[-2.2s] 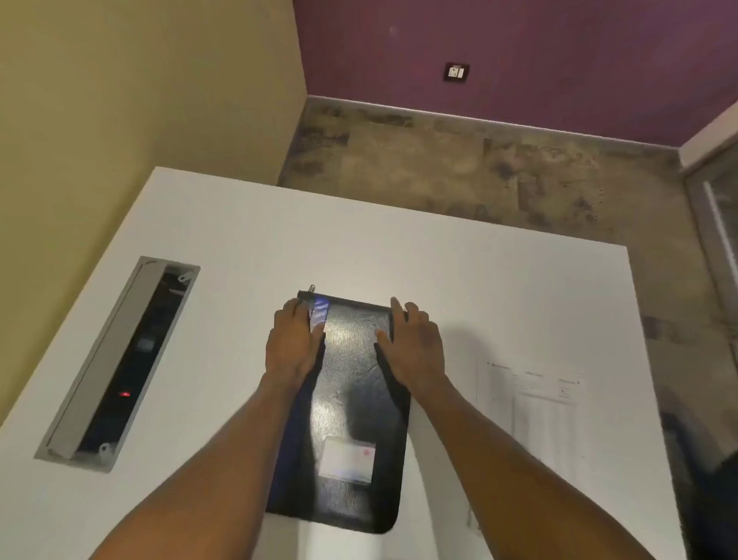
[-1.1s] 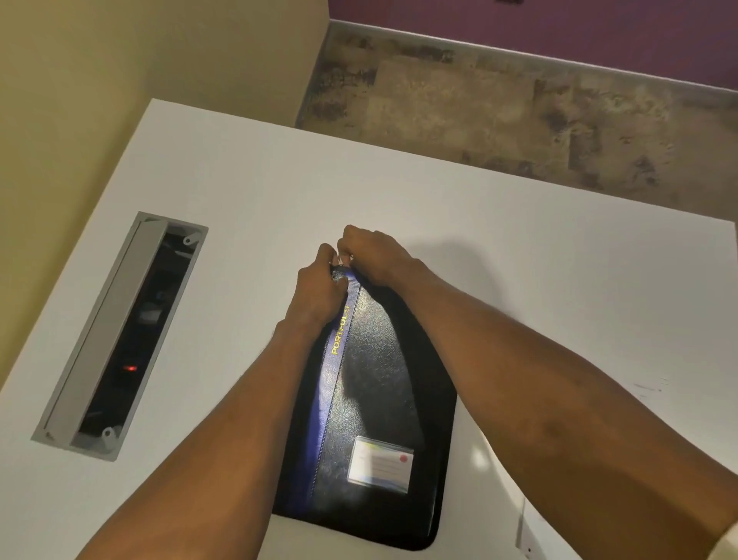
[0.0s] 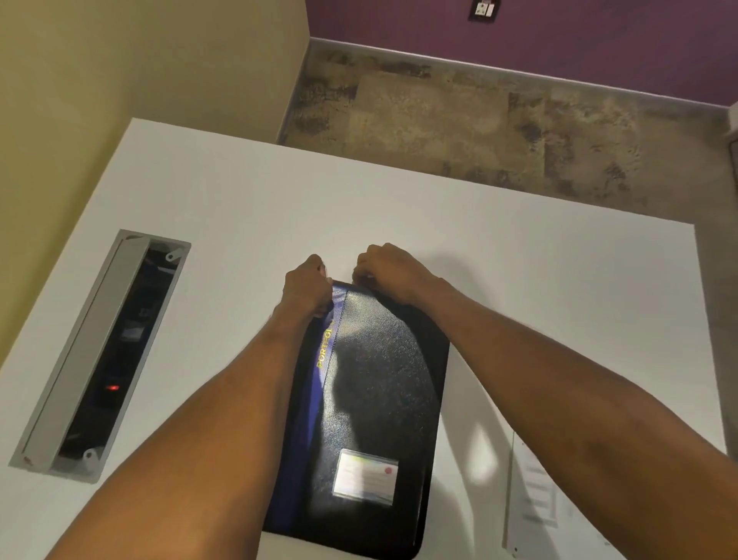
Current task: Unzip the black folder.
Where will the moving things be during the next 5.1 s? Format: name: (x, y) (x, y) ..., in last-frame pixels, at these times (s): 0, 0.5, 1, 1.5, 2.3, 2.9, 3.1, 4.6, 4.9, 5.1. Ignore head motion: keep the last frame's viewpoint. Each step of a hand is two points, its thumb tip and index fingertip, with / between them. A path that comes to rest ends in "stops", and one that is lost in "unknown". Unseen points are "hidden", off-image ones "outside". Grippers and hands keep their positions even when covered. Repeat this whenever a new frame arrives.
left hand: (320, 285)/(322, 280) (314, 283)/(317, 281) (333, 282)/(327, 279) (453, 383)/(440, 306) (451, 370)/(441, 304) (449, 384)/(437, 318) (431, 445)/(423, 375) outside/(400, 499) outside/(398, 505) outside/(388, 514)
right hand: (372, 281)/(367, 288) (451, 304)/(450, 311) (462, 348)/(460, 353) (466, 349)/(462, 354) (450, 426)/(443, 424) (439, 503)/(431, 493) (443, 502)/(431, 494) outside unknown

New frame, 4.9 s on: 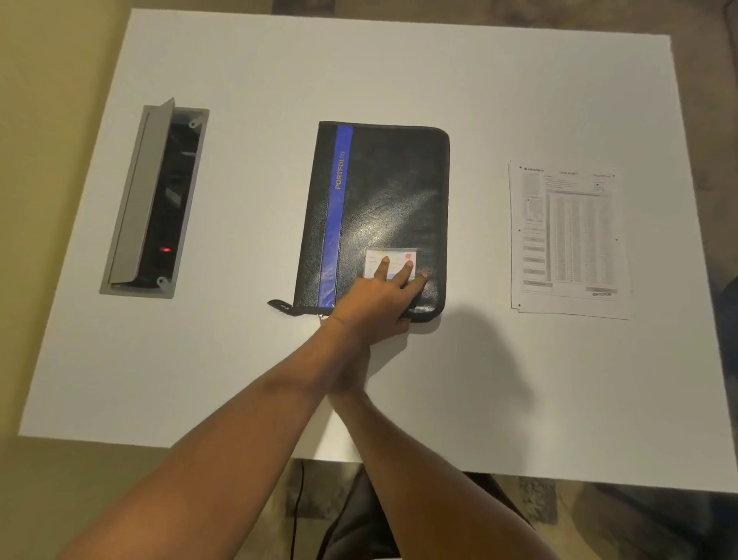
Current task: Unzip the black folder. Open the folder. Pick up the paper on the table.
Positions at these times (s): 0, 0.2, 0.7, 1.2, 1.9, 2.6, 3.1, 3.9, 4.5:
black zippered portfolio folder: (375, 219) (374, 220) (364, 223) (307, 230) stops
left hand: (403, 318)/(418, 271) (402, 314)/(411, 274) (361, 309)/(357, 261) (199, 304)/(191, 277) (200, 323)/(184, 320) (348, 261)/(312, 241) (542, 236)/(503, 209) (551, 236)/(511, 237) (552, 231)/(526, 237)

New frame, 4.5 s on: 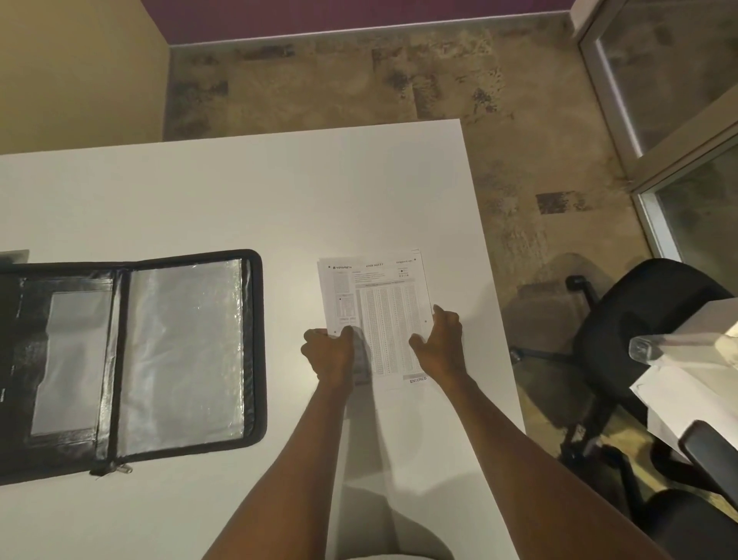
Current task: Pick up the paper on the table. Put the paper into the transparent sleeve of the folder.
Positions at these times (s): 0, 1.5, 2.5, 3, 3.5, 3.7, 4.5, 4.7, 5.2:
stack of printed paper sheets: (378, 320) (372, 303) (379, 291) (383, 282) (318, 306) (272, 316) (220, 301) (223, 284) (231, 262)
left hand: (349, 329)/(332, 335) (344, 308)/(336, 284) (350, 299)/(343, 278) (352, 299)/(349, 286) (273, 320)/(284, 306) (221, 333)/(236, 318) (146, 306)/(156, 300) (125, 283)/(130, 273) (138, 278)/(142, 274)
right hand: (413, 335)/(436, 307) (405, 312)/(407, 296) (398, 306)/(412, 289) (396, 302)/(412, 286) (345, 310)/(345, 289) (297, 312)/(297, 293) (235, 291)/(238, 293) (233, 277)/(240, 278) (242, 259)/(244, 252)

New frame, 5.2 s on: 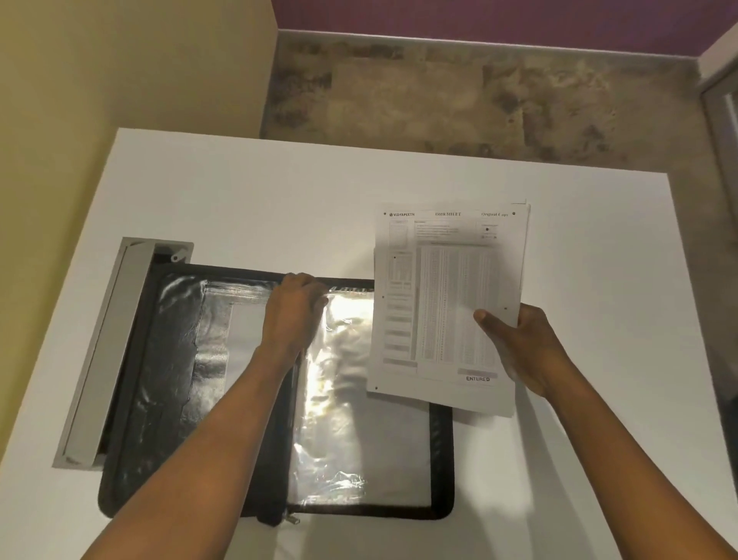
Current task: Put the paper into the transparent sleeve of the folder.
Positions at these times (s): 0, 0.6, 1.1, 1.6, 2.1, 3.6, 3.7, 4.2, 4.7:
stack of printed paper sheets: (447, 306) (451, 275) (442, 275) (450, 257) (430, 196) (354, 222) (355, 224) (346, 230) (348, 232)
left hand: (320, 299)/(323, 295) (328, 296)/(329, 289) (317, 297)/(320, 303) (328, 297)/(327, 299) (332, 297)/(332, 297) (350, 307)/(351, 303) (363, 309)/(360, 302) (420, 295)/(413, 293) (421, 304)/(424, 299)
right hand: (480, 311)/(477, 302) (482, 281)/(480, 275) (474, 281)/(471, 273) (479, 270)/(476, 262) (461, 212)/(461, 201) (380, 221)/(376, 215) (380, 224)/(375, 217) (370, 227)/(368, 218) (371, 226)/(370, 220)

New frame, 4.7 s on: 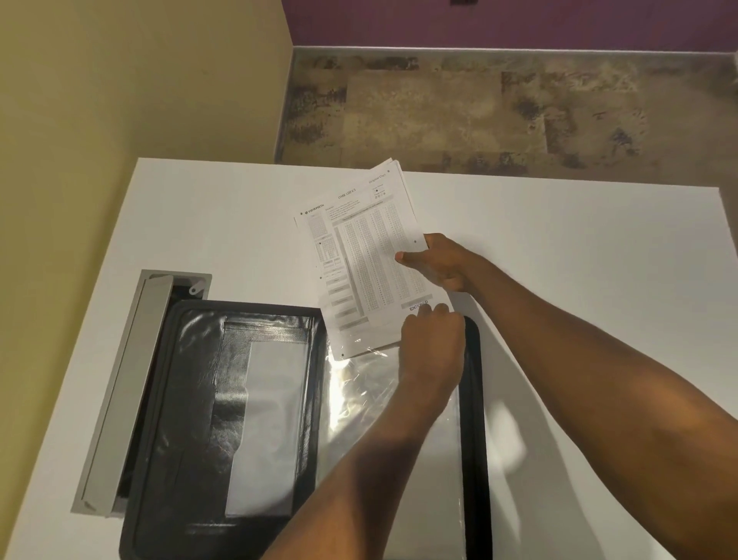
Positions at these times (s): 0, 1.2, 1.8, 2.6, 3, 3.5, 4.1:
stack of printed paper sheets: (369, 262) (387, 289) (387, 307) (386, 371) (386, 408) (391, 441) (387, 447)
left hand: (450, 341)/(453, 336) (447, 317)/(451, 321) (445, 319)/(449, 323) (445, 326)/(449, 330) (450, 327)/(454, 325) (412, 344)/(423, 336) (344, 341)/(347, 326)
right hand: (394, 256)/(392, 248) (436, 278)/(446, 284) (436, 260)/(440, 261) (439, 281)/(429, 283) (423, 287)/(448, 320) (417, 312)/(454, 346) (446, 356)/(454, 351)

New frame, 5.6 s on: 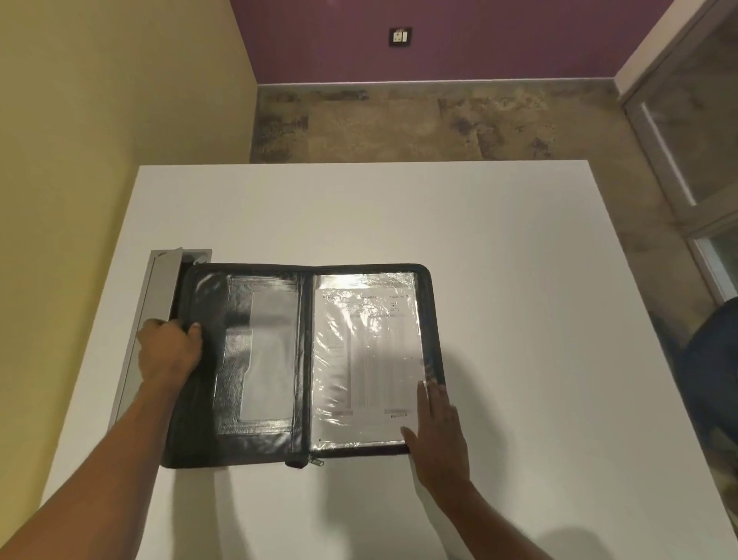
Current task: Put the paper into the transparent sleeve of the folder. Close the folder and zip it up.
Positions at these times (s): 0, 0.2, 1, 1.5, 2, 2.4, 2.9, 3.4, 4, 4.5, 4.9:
black zippered portfolio folder: (306, 361) (306, 363) (351, 378) (379, 394) (440, 383) (442, 367) (439, 370) (438, 375) (437, 374) (439, 377) (443, 381)
stack of printed paper sheets: (367, 365) (367, 365) (413, 379) (448, 402) hidden hidden hidden hidden hidden hidden hidden
left hand: (194, 330)/(178, 338) (196, 334)/(184, 343) (227, 339)/(218, 346) (308, 312)/(297, 326) (428, 381)/(441, 341) (455, 403)/(454, 356) (432, 408)/(427, 370) (374, 505)/(367, 486) (374, 493)/(376, 490) (375, 499)/(373, 509) (379, 496)/(378, 501)
right hand: (403, 421)/(426, 379) (408, 422)/(433, 380) (457, 442)/(481, 396) (376, 403)/(399, 354) (493, 397)/(488, 352) (495, 390)/(502, 371) (490, 423)/(495, 389) (406, 510)/(399, 506) (384, 496)/(381, 500) (411, 483)/(411, 489) (435, 492)/(439, 503)

